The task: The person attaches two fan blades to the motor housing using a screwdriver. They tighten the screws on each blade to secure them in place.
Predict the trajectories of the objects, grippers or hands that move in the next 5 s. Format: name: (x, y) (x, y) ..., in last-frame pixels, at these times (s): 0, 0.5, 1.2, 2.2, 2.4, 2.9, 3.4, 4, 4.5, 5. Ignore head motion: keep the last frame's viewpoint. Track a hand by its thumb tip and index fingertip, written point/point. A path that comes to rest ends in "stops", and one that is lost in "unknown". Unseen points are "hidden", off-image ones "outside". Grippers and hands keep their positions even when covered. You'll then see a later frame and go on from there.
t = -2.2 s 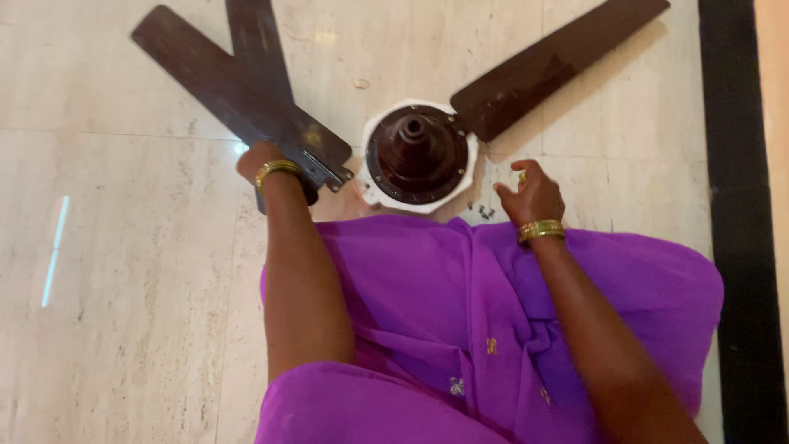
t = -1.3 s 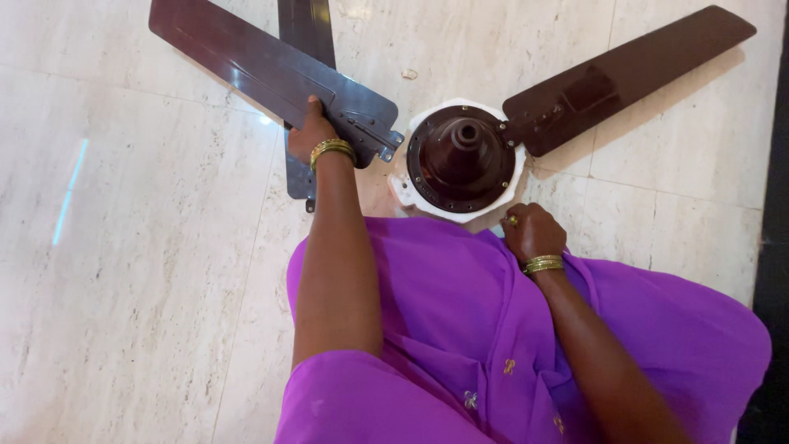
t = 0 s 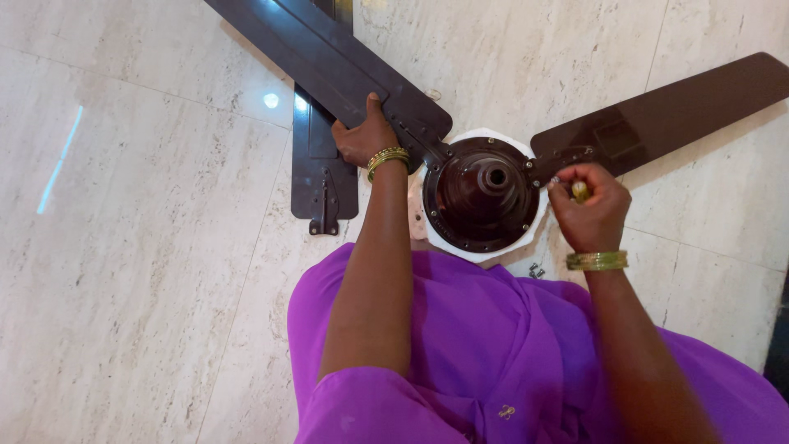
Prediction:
dark brown fan blade: (333, 65) (339, 72) (344, 78) stops
yellow-handled screwdriver: (581, 191) (478, 122) (465, 137) (450, 143) (449, 144) (450, 138) (448, 141) (450, 138) stops
small metal screw: (554, 181) (447, 142) (449, 155) hidden hidden hidden hidden hidden hidden hidden
right hand: (553, 184)/(562, 179) (456, 146)/(453, 135) (454, 158)/(451, 148) (451, 160)/(460, 152) (452, 160)/(458, 149) (450, 161)/(457, 154) (445, 160)/(454, 152) (443, 159)/(456, 153) (443, 157)/(469, 151) (446, 152)/(448, 152)

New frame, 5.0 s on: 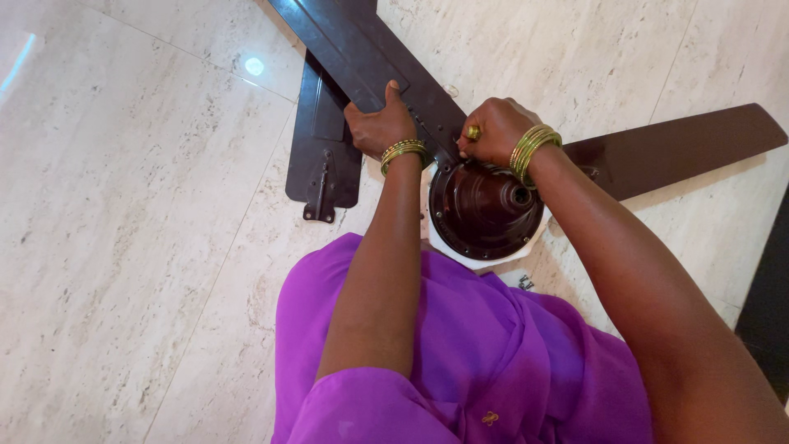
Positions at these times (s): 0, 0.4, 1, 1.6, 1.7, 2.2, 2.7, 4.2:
yellow-handled screwdriver: (475, 132) (467, 132) (472, 132) (533, 124) (573, 156) (518, 332) (545, 286) (493, 137)
small metal screw: hidden hidden hidden hidden hidden hidden (530, 281) (465, 156)
right hand: (463, 150)/(465, 150) (463, 149)/(466, 147) (460, 150)/(464, 149) (502, 140)/(514, 131) (544, 170)/(554, 166) (512, 332)/(503, 325) (530, 287)/(537, 279) (470, 157)/(467, 144)

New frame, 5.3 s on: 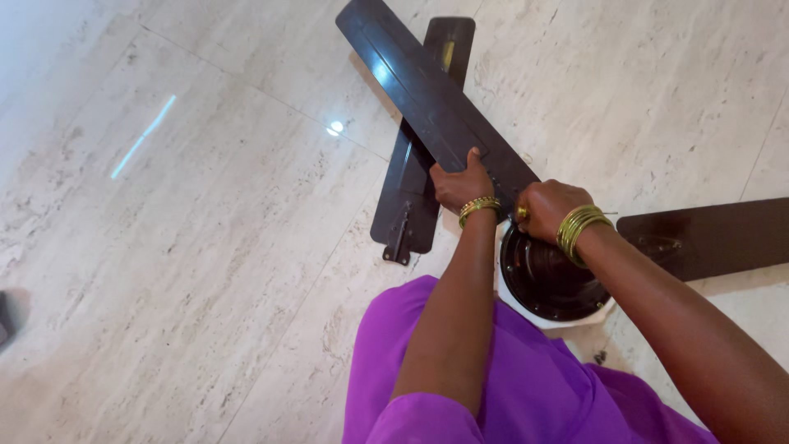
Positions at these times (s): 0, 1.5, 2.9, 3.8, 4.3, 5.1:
yellow-handled screwdriver: (524, 213) (559, 224) (555, 216) (550, 217) (548, 190) (541, 200)
left hand: (476, 150)/(445, 164) (478, 152)/(447, 165) (472, 145)/(431, 163) stops
right hand: (525, 226)/(522, 222) (525, 239)/(529, 236) (527, 220)/(522, 216) (525, 225)/(528, 222) (550, 202)/(544, 200) (542, 212)/(540, 207)

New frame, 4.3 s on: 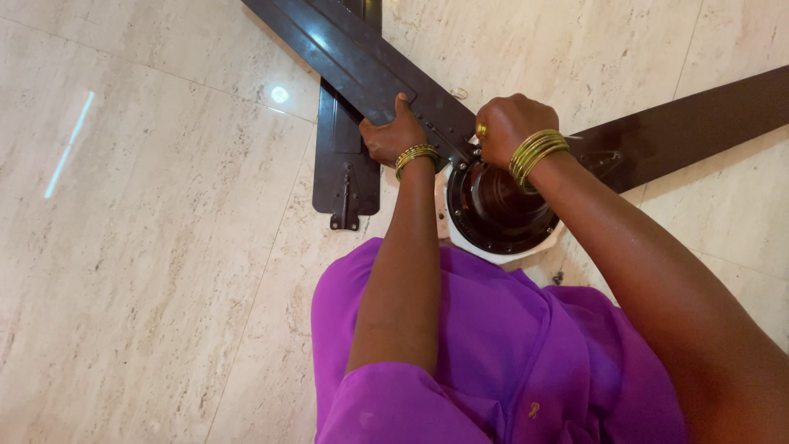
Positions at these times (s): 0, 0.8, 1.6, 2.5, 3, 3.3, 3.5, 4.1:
yellow-handled screwdriver: (485, 130) (480, 141) stops
right hand: (488, 142)/(482, 140) (483, 154)/(480, 148) (483, 156)/(474, 147) (477, 155)/(485, 152) stops

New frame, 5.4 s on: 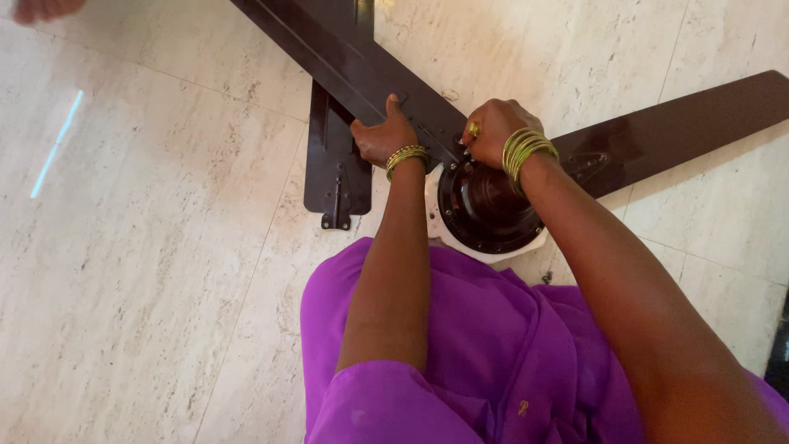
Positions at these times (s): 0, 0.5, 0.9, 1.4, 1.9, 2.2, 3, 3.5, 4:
yellow-handled screwdriver: (475, 130) (473, 132) (473, 131) (481, 150) (499, 102) (553, 98) (498, 134) (496, 132) (487, 132)
left hand: (393, 95)/(356, 124) (394, 95)/(357, 122) (395, 94)/(357, 121) (396, 94)/(365, 118) stops
right hand: (475, 150)/(466, 145) (470, 146)/(473, 146) (478, 151)/(465, 143) (462, 160)/(454, 158) (485, 113)/(483, 102) (541, 95)/(536, 79) (490, 135)/(495, 122) (486, 134)/(498, 112) (485, 133)/(480, 99)

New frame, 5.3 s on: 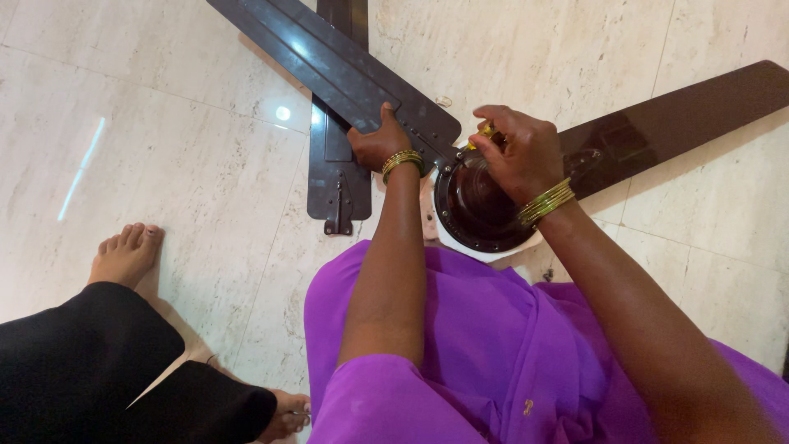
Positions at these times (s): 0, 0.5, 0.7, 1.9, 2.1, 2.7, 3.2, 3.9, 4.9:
dark brown fan blade: (338, 78) (338, 77) (338, 77) (335, 76) (335, 72) (335, 72) (342, 87) (346, 80) (393, 116)
yellow-handled screwdriver: (478, 137) (470, 139) (470, 136) (508, 91) (515, 118) (504, 120) (562, 131) (776, 315) hidden
left hand: (388, 103)/(363, 126) (388, 103)/(364, 125) (388, 102)/(365, 124) (387, 105)/(364, 124) (383, 106)/(356, 130) (380, 108)/(355, 131) (381, 112)/(353, 141) (362, 121)/(337, 133) (285, 339)/(289, 353)
right hand: (469, 137)/(476, 110) (465, 135)/(464, 107) (469, 134)/(467, 107) (491, 97)/(489, 91) (466, 125)/(468, 120) (465, 129)/(460, 127) (538, 129)/(549, 125) (749, 289)/(755, 294) (597, 381)/(597, 386)

